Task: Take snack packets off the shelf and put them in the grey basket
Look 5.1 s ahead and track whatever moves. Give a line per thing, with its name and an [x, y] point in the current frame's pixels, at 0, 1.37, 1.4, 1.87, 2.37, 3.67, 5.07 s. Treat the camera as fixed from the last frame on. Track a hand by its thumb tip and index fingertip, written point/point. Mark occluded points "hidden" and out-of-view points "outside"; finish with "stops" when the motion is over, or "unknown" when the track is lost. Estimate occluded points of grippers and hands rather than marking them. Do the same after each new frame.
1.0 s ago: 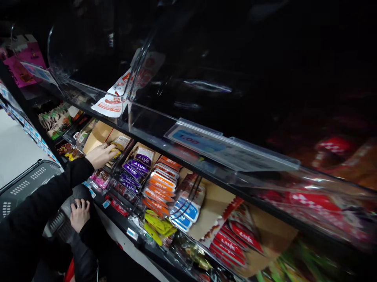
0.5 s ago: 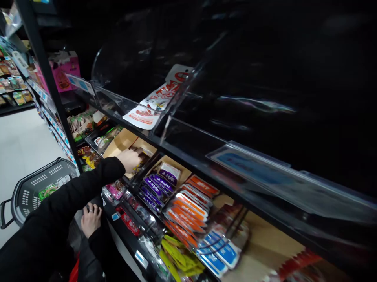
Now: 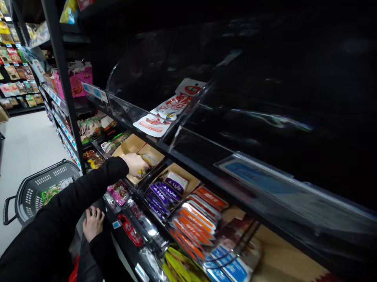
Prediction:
stack of yellow-and-white snack packets: [143, 165] [60, 246] [61, 244] [68, 213] [57, 203] [57, 204] [56, 205]
left hand: [138, 172]/[146, 168] [58, 241]/[57, 226] [59, 237]/[58, 224] [63, 205]/[69, 200] [58, 199]/[58, 195] [51, 200]/[56, 194] [50, 198]/[54, 192]
right hand: [85, 220]/[86, 211] [61, 249]/[61, 235] [63, 247]/[63, 234] [69, 214]/[70, 207] unknown

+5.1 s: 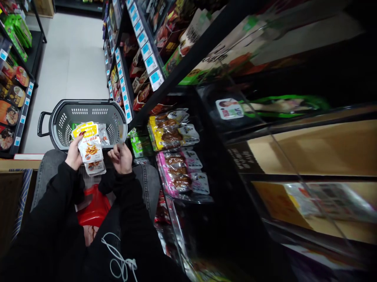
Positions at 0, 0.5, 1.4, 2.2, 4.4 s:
yellow-and-white snack packet: [120, 139] [111, 150] hidden hidden hidden
yellow-and-white snack packet: hidden hidden [101, 138] [120, 132] hidden
left hand: [85, 135]/[90, 130] [78, 132]/[82, 126] [84, 135]/[85, 129] [82, 135]/[83, 130] [86, 133]/[87, 129]
right hand: [123, 142]/[121, 150] [117, 145]/[114, 148] [103, 139]/[106, 141] [123, 133]/[123, 140] [83, 162]/[82, 158]

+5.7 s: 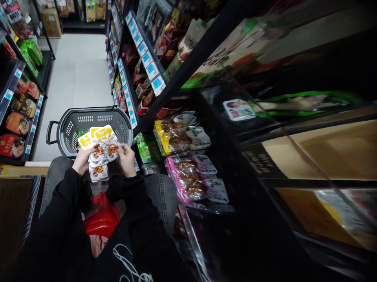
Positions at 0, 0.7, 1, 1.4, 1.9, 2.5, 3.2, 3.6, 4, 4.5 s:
stack of yellow-and-white snack packets: [95, 154] [95, 153] [92, 151] [93, 154] [94, 156] [94, 156] [93, 156] [94, 157] [96, 162] [94, 156]
yellow-and-white snack packet: [108, 143] [139, 140] [123, 151] hidden hidden hidden hidden hidden hidden hidden
yellow-and-white snack packet: hidden hidden hidden [96, 143] [113, 143] [141, 146] [112, 140] hidden hidden hidden
yellow-and-white snack packet: hidden hidden hidden hidden hidden hidden hidden hidden [101, 145] [115, 141]
right hand: [116, 145]/[116, 147] [131, 141]/[131, 151] [126, 149]/[129, 153] [117, 142]/[118, 144] [115, 145]/[116, 147] [132, 142]/[131, 152] [126, 141]/[125, 141] [99, 155]/[104, 150] [107, 149]/[109, 148] [121, 144]/[122, 145]

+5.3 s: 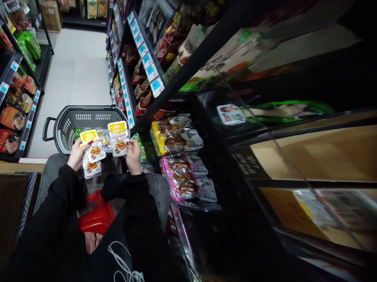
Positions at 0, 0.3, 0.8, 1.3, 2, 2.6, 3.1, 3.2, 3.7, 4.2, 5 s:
stack of yellow-and-white snack packets: [92, 154] [91, 153] [92, 164] [92, 161] [92, 160] [91, 159] [96, 151] [97, 150] [90, 147] stops
yellow-and-white snack packet: [119, 139] [117, 155] hidden hidden hidden hidden hidden hidden hidden hidden hidden
yellow-and-white snack packet: hidden hidden [95, 146] [115, 138] [125, 139] [105, 140] hidden hidden hidden hidden hidden
yellow-and-white snack packet: hidden hidden hidden hidden hidden hidden hidden hidden [109, 140] [127, 142] [103, 139]
left hand: [94, 144]/[89, 137] [92, 144]/[88, 137] [94, 144]/[90, 137] [96, 148]/[93, 135] [95, 148]/[91, 135] [92, 146]/[89, 135] [92, 142]/[95, 138] [98, 147]/[99, 142] [95, 143]/[93, 137] [92, 140]/[89, 135] [92, 144]/[88, 138]
right hand: [127, 141]/[127, 143] [122, 151]/[122, 154] [104, 145]/[105, 145] [122, 141]/[123, 144] [127, 140]/[127, 146] [120, 144]/[119, 143] [97, 151]/[98, 152] [101, 149]/[100, 149] [114, 143]/[112, 144] [123, 141]/[122, 150] [113, 142]/[110, 143]

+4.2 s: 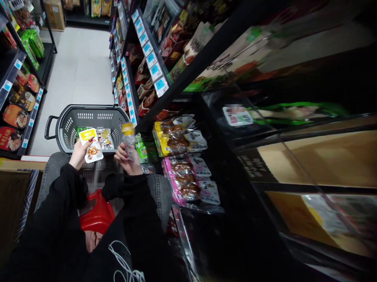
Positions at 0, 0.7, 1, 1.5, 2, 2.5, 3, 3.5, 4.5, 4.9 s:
stack of yellow-and-white snack packets: [91, 146] [90, 145] [94, 146] [121, 142] [122, 140] [108, 148] hidden hidden hidden hidden
yellow-and-white snack packet: [130, 142] [105, 138] hidden hidden hidden hidden hidden hidden hidden hidden
left hand: [94, 139]/[91, 134] [94, 143]/[90, 137] [99, 145]/[97, 139] [87, 134]/[98, 136] [90, 135]/[98, 137] [82, 132]/[87, 135] [88, 134]/[93, 137] [87, 134]/[92, 138] [84, 133]/[92, 136] [83, 132]/[91, 136]
right hand: [126, 140]/[124, 150] [115, 142]/[112, 142] [97, 146]/[99, 147] [117, 142]/[118, 144] [129, 138]/[125, 143] [114, 146]/[113, 145] [148, 175]/[144, 167] outside outside outside

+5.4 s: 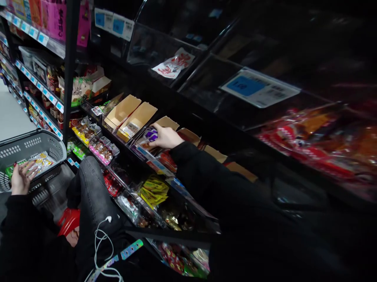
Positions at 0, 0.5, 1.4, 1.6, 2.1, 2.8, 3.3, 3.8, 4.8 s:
stack of purple-and-white snack packets: [150, 137] [173, 128] [52, 165] [49, 163] [50, 163] [47, 165] [48, 165] [48, 166] [41, 167]
purple-and-white snack packet: hidden hidden hidden hidden hidden hidden [55, 167] [57, 166] [74, 159]
left hand: [18, 165]/[29, 163] [26, 163]/[34, 162] [48, 174]/[54, 168] [46, 172]/[47, 164] [48, 168]/[40, 162] [44, 168]/[41, 163] [44, 166]/[38, 162] [47, 165]/[41, 161] [39, 167]/[33, 163]
right hand: [149, 144]/[150, 129] [171, 135]/[184, 119] [56, 167]/[50, 152] [52, 162]/[49, 146] [53, 166]/[56, 153] [48, 168]/[52, 159] [51, 163]/[55, 159] [56, 158]/[59, 157] [69, 149]/[65, 153]

